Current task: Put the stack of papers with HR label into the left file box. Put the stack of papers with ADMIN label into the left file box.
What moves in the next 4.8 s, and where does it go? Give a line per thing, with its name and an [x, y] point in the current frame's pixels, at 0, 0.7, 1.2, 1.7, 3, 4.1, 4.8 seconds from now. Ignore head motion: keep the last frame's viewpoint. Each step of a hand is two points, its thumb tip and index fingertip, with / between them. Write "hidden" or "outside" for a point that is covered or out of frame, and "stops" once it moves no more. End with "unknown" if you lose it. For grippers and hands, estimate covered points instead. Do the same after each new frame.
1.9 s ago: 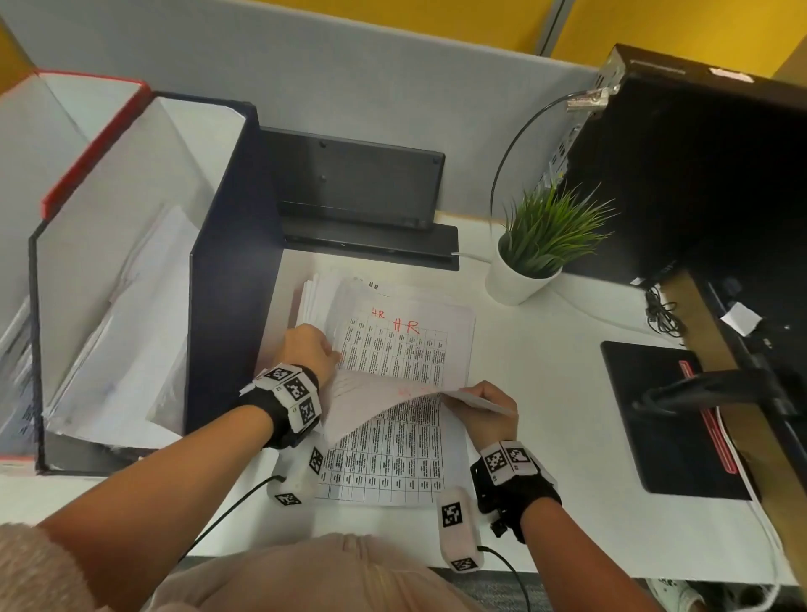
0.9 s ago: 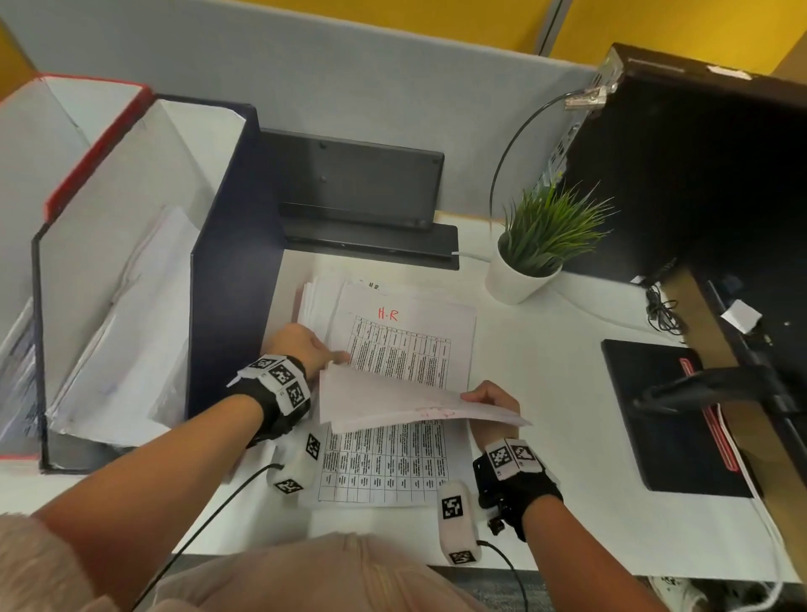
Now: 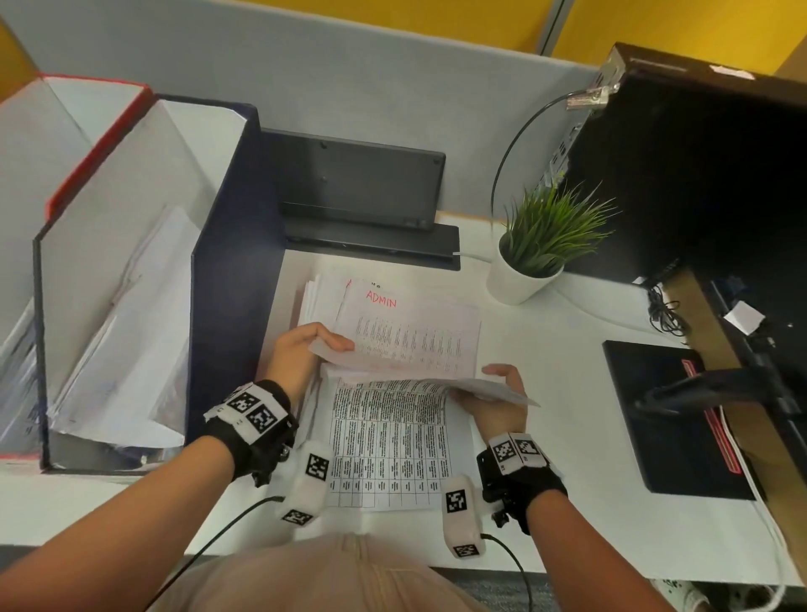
paper stack labeled HR: [397, 410] [414, 343] [411, 312] [391, 278] [33, 337] [12, 387] [12, 387]
paper stack labeled ADMIN: [406, 331] [406, 331] [406, 331] [406, 331] [406, 331] [406, 331] [377, 408]
left hand: [330, 348]/[344, 349] [372, 329]/[370, 301] [361, 287]/[363, 267] [347, 302]/[343, 282] [40, 315]/[29, 296] [335, 359]/[316, 380] [324, 350]/[333, 338]
right hand: [456, 388]/[478, 373] [473, 325]/[480, 318] [463, 297]/[484, 277] [432, 309]/[452, 286] [427, 423]/[472, 382] [418, 419]/[464, 380] [430, 421]/[449, 362]

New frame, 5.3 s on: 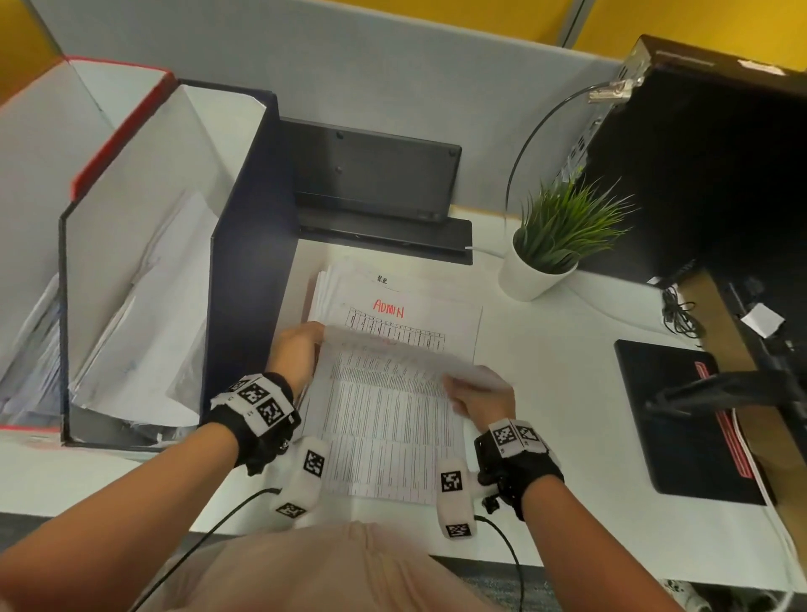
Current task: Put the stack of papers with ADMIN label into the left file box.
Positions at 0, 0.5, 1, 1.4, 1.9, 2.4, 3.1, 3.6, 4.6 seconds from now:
paper stack labeled ADMIN: [393, 404] [394, 408] [396, 402] [396, 408] [397, 407] [401, 401] [404, 406] [406, 405] [405, 374]
left hand: [323, 334]/[339, 340] [337, 337]/[324, 349] [327, 339]/[340, 338] [332, 335]/[328, 343] [334, 342]/[328, 355] [329, 332]/[337, 332] [353, 346]/[333, 351] [337, 330]/[334, 355] [315, 280]/[368, 318]
right hand: [448, 384]/[452, 378] [453, 397]/[449, 388] [446, 380]/[485, 364] [463, 401]/[464, 402] [459, 396]/[460, 390] [451, 382]/[471, 379] [471, 402]/[475, 399] [470, 391]/[472, 379] [461, 351]/[474, 348]

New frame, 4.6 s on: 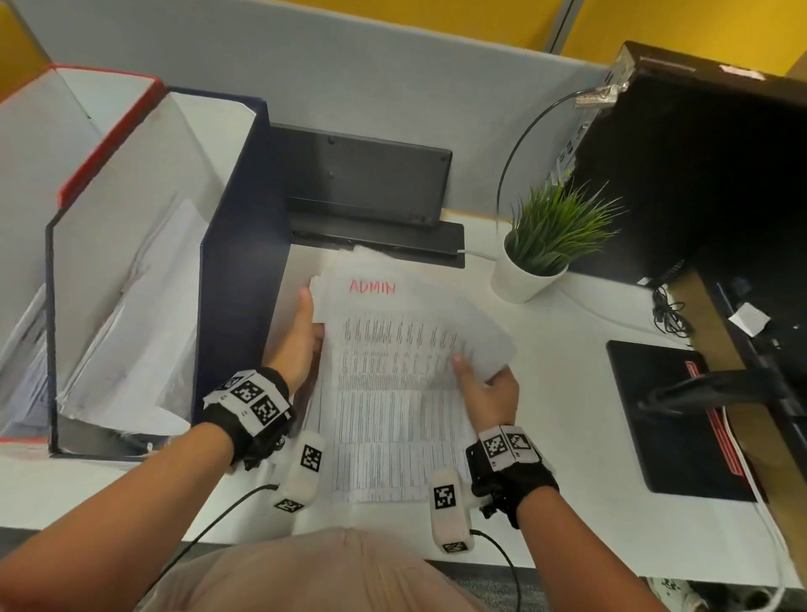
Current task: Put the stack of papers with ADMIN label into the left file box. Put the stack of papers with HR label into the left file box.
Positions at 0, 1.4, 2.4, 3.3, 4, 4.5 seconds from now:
paper stack labeled ADMIN: [397, 379] [403, 230] [170, 311] [139, 326] stops
left hand: [306, 286]/[360, 323] [325, 270]/[318, 243] [148, 317]/[138, 290] [329, 343]/[320, 341] [327, 339]/[323, 350] [322, 336]/[341, 336]
right hand: [454, 355]/[466, 351] [435, 293]/[461, 267] [424, 418]/[472, 378] [421, 415]/[465, 374] [415, 424]/[440, 367] [446, 389]/[449, 390]

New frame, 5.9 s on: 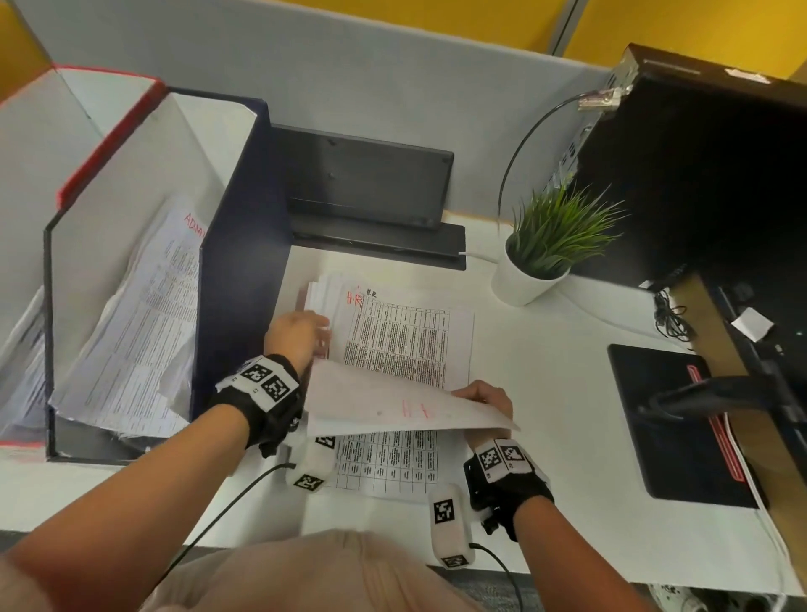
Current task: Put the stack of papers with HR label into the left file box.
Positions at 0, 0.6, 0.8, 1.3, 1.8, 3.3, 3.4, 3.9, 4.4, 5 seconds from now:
paper stack labeled HR: [393, 410] [394, 413] [393, 409] [397, 405] [397, 418] [402, 422] [403, 422] [400, 417] [400, 405] [418, 339]
left hand: [321, 325]/[329, 329] [329, 350]/[325, 365] [329, 330]/[345, 327] [321, 342]/[337, 341] [344, 356]/[325, 359] [346, 356]/[330, 364] [342, 355]/[329, 367] [321, 332]/[324, 335] [333, 343]/[347, 353] [382, 328]/[378, 296]
right hand: [460, 404]/[452, 398] [464, 402]/[467, 396] [461, 392]/[478, 396] [447, 379]/[462, 372] [458, 407]/[459, 394] [472, 416]/[475, 410] [471, 408]/[471, 405] [475, 410]/[484, 407] [449, 386]/[468, 369] [473, 321]/[481, 312]

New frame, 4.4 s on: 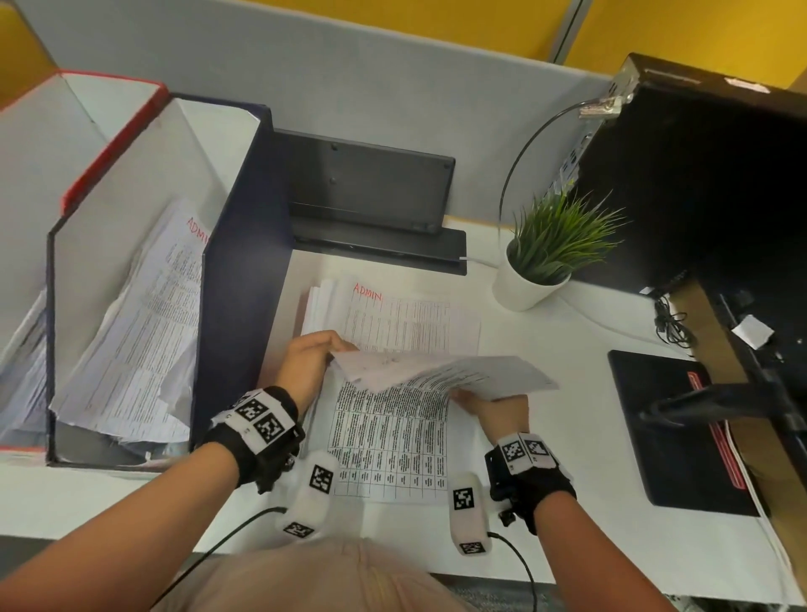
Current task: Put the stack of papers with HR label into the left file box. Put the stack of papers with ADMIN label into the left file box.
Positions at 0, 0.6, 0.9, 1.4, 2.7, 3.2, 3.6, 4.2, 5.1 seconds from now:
paper stack labeled HR: [401, 410] [420, 345] [418, 312] [386, 318] [21, 275] [42, 305] [31, 327] [14, 361] [14, 361]
paper stack labeled ADMIN: [406, 324] [406, 324] [406, 324] [406, 324] [406, 324] [406, 324] [406, 324] [406, 324] [385, 421]
left hand: [334, 348]/[348, 358] [384, 334]/[379, 301] [368, 311]/[362, 279] [363, 346]/[356, 331] [34, 290]/outside [44, 288]/[25, 266] [173, 150]/[183, 135] [340, 361]/[322, 370] [319, 369]/[332, 371]
right hand: [450, 392]/[469, 375] [475, 327]/[482, 318] [462, 318]/[480, 301] [419, 350]/[433, 336] [431, 430]/[470, 386] [420, 433]/[469, 390] [425, 421]/[475, 381] [416, 430]/[462, 385] [442, 395]/[448, 389]

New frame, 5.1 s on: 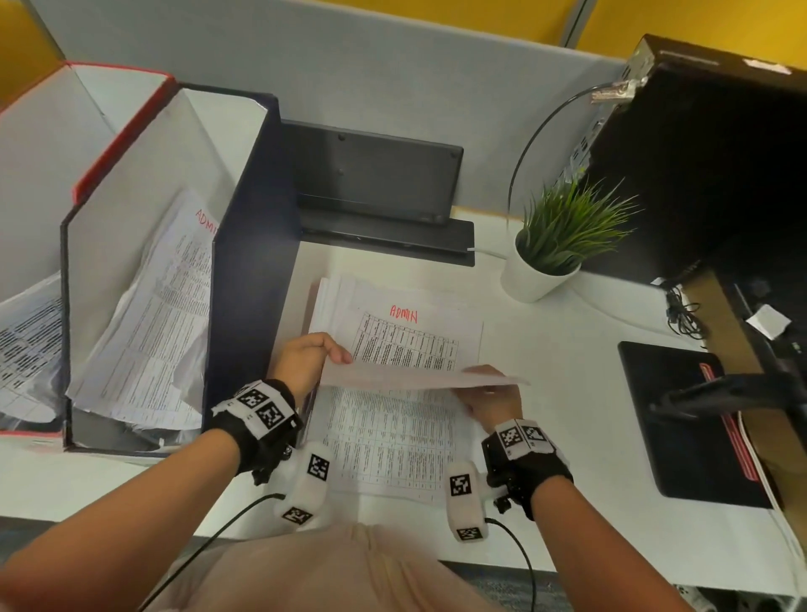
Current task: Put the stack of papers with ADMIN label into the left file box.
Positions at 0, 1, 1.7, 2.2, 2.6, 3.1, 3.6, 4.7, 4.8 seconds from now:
paper stack labeled ADMIN: [393, 410] [403, 398] [401, 407] [402, 406] [406, 401] [405, 409] [410, 409] [428, 345] [434, 302]
left hand: [328, 358]/[341, 361] [332, 336]/[348, 331] [327, 356]/[317, 365] [325, 360]/[328, 366] [324, 352]/[340, 353] [350, 348]/[327, 363] [337, 340]/[340, 344] [386, 324]/[383, 298] [379, 296]/[380, 267]
right hand: [450, 385]/[456, 380] [453, 383]/[472, 374] [471, 404]/[464, 397] [472, 394]/[469, 390] [459, 391]/[476, 383] [473, 407]/[476, 405] [480, 401]/[480, 403] [476, 325]/[485, 317] [484, 300]/[497, 285]

